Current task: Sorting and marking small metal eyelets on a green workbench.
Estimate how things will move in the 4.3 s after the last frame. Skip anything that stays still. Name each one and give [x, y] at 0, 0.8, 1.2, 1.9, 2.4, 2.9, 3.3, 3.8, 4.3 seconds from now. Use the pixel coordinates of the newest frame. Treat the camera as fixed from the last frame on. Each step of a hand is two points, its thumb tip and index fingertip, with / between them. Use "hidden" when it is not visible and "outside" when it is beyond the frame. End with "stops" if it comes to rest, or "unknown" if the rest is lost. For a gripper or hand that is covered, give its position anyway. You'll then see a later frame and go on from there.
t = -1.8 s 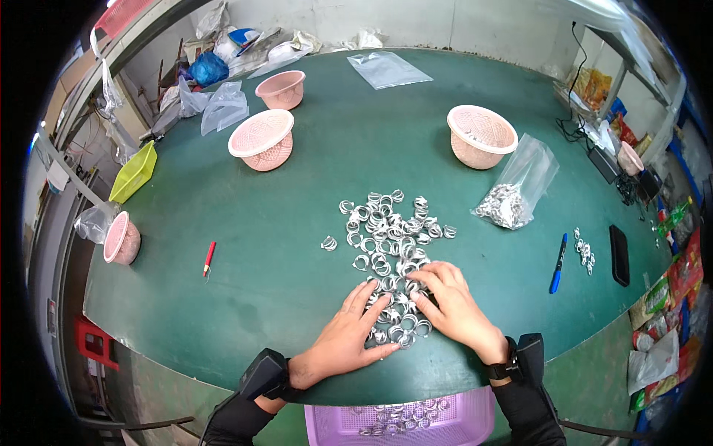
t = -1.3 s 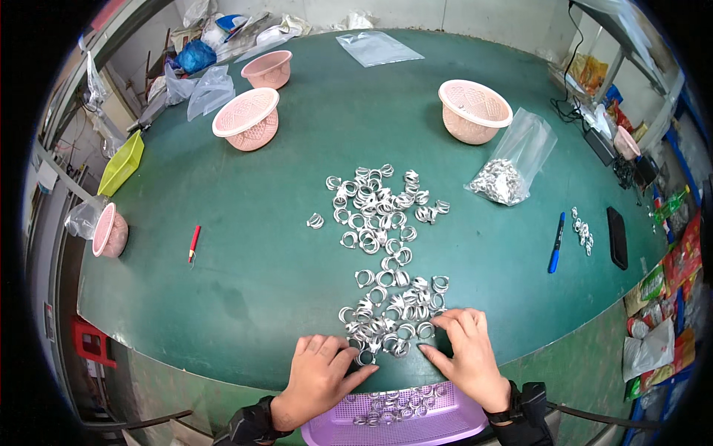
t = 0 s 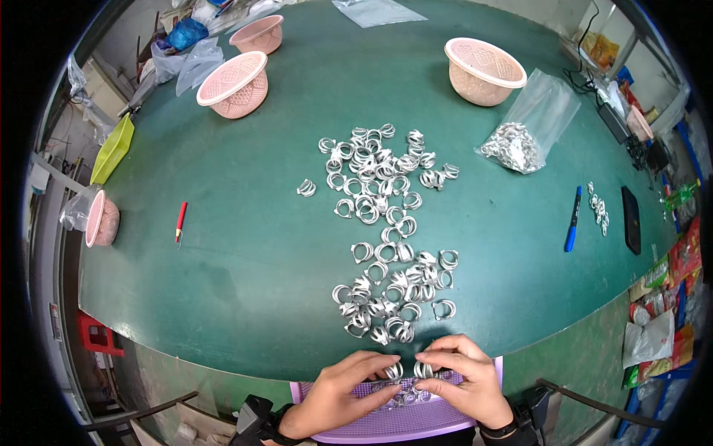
silver metal ring: [380, 334] [380, 334] [380, 334] [381, 354] [395, 367] [399, 393] hidden hidden hidden
silver metal ring: [405, 332] [405, 332] [405, 332] [430, 354] [431, 368] [411, 391] hidden hidden hidden
silver metal ring: [356, 327] [356, 327] [356, 327] [356, 327] [356, 327] [356, 327] [361, 330] [369, 357] [388, 383]
silver metal ring: hidden hidden hidden [398, 326] [398, 326] [398, 326] [398, 326] [403, 357] [404, 384]
left hand: [395, 387]/[392, 357] [401, 395]/[402, 370] [385, 419]/[396, 387] [380, 373]/[381, 350] [393, 381]/[391, 354] [395, 398]/[397, 374] [353, 357]/[346, 336] [374, 371]/[365, 345] [387, 400]/[381, 360]
right hand: [416, 385]/[418, 354] [417, 395]/[421, 365] [422, 406]/[418, 391] [424, 367]/[429, 339] [423, 385]/[425, 352] [413, 407]/[414, 389] [406, 356]/[414, 340] [402, 368]/[407, 342] [400, 401]/[405, 369]

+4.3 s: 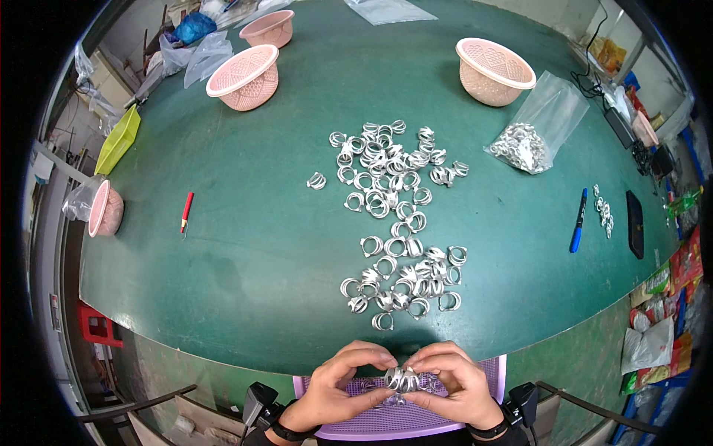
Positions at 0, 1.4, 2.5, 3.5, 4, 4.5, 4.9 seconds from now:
silver metal ring: [383, 321] [396, 364] hidden hidden hidden hidden hidden
silver metal ring: [419, 308] [413, 367] hidden hidden hidden hidden hidden
silver metal ring: [358, 304] [358, 304] [373, 341] [388, 385] hidden hidden hidden
silver metal ring: [449, 301] [449, 301] [433, 335] [412, 384] hidden hidden hidden
silver metal ring: hidden hidden hidden [383, 300] [383, 300] [390, 342] [389, 348]
silver metal ring: hidden hidden hidden [398, 300] [399, 299] [422, 349] [422, 353]
left hand: [391, 395]/[387, 355] [394, 377]/[392, 347] [373, 348]/[363, 343] [391, 399]/[393, 368] [374, 329]/[377, 297] [374, 365]/[383, 357] [390, 360]/[388, 333]
right hand: [405, 397]/[410, 365] [404, 384]/[411, 356] [440, 344]/[441, 320] [414, 394]/[414, 370] [403, 317]/[410, 295] [435, 367]/[426, 354] [417, 369]/[427, 341]

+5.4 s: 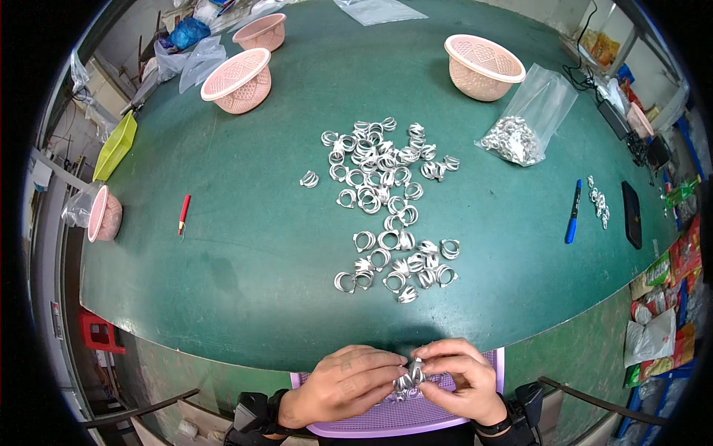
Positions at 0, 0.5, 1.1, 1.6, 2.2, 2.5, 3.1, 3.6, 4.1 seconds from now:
silver metal ring: [407, 294] [407, 294] [403, 327] [399, 357] [399, 394] hidden hidden hidden hidden
silver metal ring: [446, 275] [446, 275] [418, 296] [426, 352] [410, 389] hidden hidden hidden hidden
silver metal ring: [344, 282] [344, 282] [344, 282] [344, 282] [344, 282] [344, 282] [371, 322] [362, 344] [387, 374]
silver metal ring: hidden hidden hidden hidden hidden hidden [426, 318] [422, 341] [397, 373]
left hand: [393, 388]/[403, 368] [387, 317]/[384, 293] [373, 324]/[371, 314] [399, 373]/[399, 340] [386, 401]/[406, 384] [351, 314]/[350, 278] [372, 341]/[372, 306] [368, 357]/[362, 334] [381, 383]/[383, 358]
right hand: [416, 385]/[421, 365] [457, 301]/[465, 275] [420, 310]/[430, 291] [427, 371]/[434, 339] [423, 401]/[415, 391] [447, 298]/[446, 274] [425, 336]/[429, 323] [421, 358]/[428, 345] [400, 387]/[397, 360]

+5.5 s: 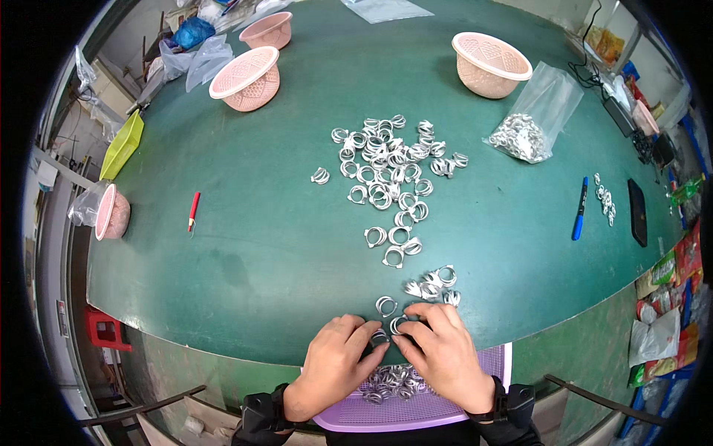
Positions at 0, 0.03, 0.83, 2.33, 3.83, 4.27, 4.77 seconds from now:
silver metal ring: [379, 337] [378, 337] [397, 369] hidden hidden hidden hidden
silver metal ring: [399, 326] [401, 325] [407, 366] hidden hidden hidden hidden
silver metal ring: [387, 306] [387, 306] [387, 306] [403, 357] hidden hidden hidden
silver metal ring: [451, 298] [451, 298] [451, 298] [420, 358] hidden hidden hidden
silver metal ring: hidden hidden [412, 289] [412, 289] [414, 288] [392, 326] [404, 351]
silver metal ring: hidden hidden [429, 291] [429, 291] [430, 290] [427, 337] [427, 351]
left hand: [386, 349]/[377, 327] [385, 347]/[375, 327] [388, 375]/[399, 359] [398, 365]/[398, 345] [407, 311]/[410, 282] [387, 354]/[390, 332] [409, 364]/[410, 333]
right hand: [402, 340]/[402, 323] [401, 340]/[403, 325] [411, 383]/[411, 356] [416, 375]/[419, 346] [434, 312]/[438, 293] [445, 350]/[436, 339] [421, 365]/[427, 338]

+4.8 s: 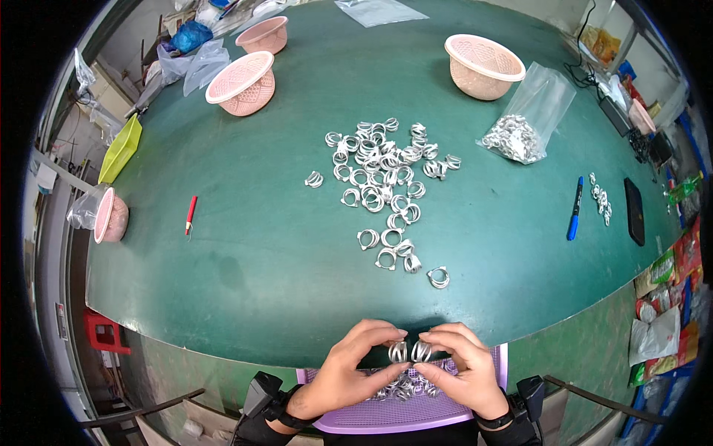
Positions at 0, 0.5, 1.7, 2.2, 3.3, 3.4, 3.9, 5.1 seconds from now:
silver metal ring: hidden hidden hidden hidden [374, 320] [374, 320] [374, 320] [406, 359]
silver metal ring: hidden hidden hidden hidden [447, 301] [447, 301] [447, 301] [420, 359]
pile of silver metal rings: [382, 174] [382, 174] [397, 212] [401, 260] stops
left hand: [404, 364]/[404, 334] [401, 408]/[423, 374] [394, 208]/[408, 183] [389, 303]/[374, 294] [403, 381]/[404, 351] [404, 382]/[405, 353] [385, 397]/[390, 375] [404, 379]/[404, 342]
right hand: [415, 366]/[421, 339] [421, 401]/[416, 379] [415, 179]/[411, 164] [440, 312]/[454, 297] [423, 381]/[421, 347] [423, 383]/[422, 349] [445, 375]/[441, 352] [418, 375]/[422, 342]

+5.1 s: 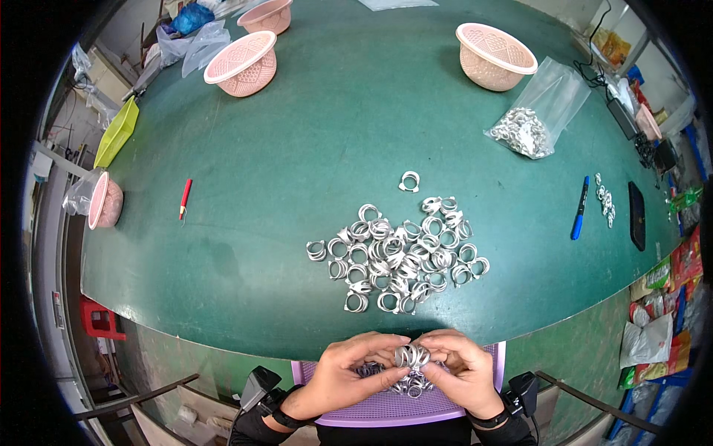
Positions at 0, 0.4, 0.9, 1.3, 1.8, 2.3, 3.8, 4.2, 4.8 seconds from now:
silver metal ring: [355, 301] [355, 301] [355, 301] [355, 301] [369, 331] [389, 349] hidden hidden hidden
silver metal ring: hidden hidden hidden [420, 292] [426, 324] [415, 346] hidden hidden hidden
silver metal ring: [389, 301] [389, 301] [389, 301] [389, 301] [389, 301] [389, 301] [395, 343] [393, 359] hidden
silver metal ring: hidden hidden [407, 304] [407, 304] [407, 304] [407, 304] [418, 342] [409, 357] hidden
left hand: [401, 375]/[402, 336] [401, 377]/[407, 340] [396, 374]/[401, 346] [361, 358]/[355, 339] [371, 349]/[366, 339] [387, 366]/[390, 336] [398, 358]/[394, 323] [392, 364]/[391, 346] [360, 294]/[356, 277]
right hand: [416, 371]/[420, 338] [412, 376]/[419, 336] [425, 367]/[433, 350] [434, 351]/[439, 331] [441, 340]/[424, 326] [412, 365]/[415, 333] [415, 357]/[418, 325] [411, 372]/[412, 350] [404, 296]/[416, 281]

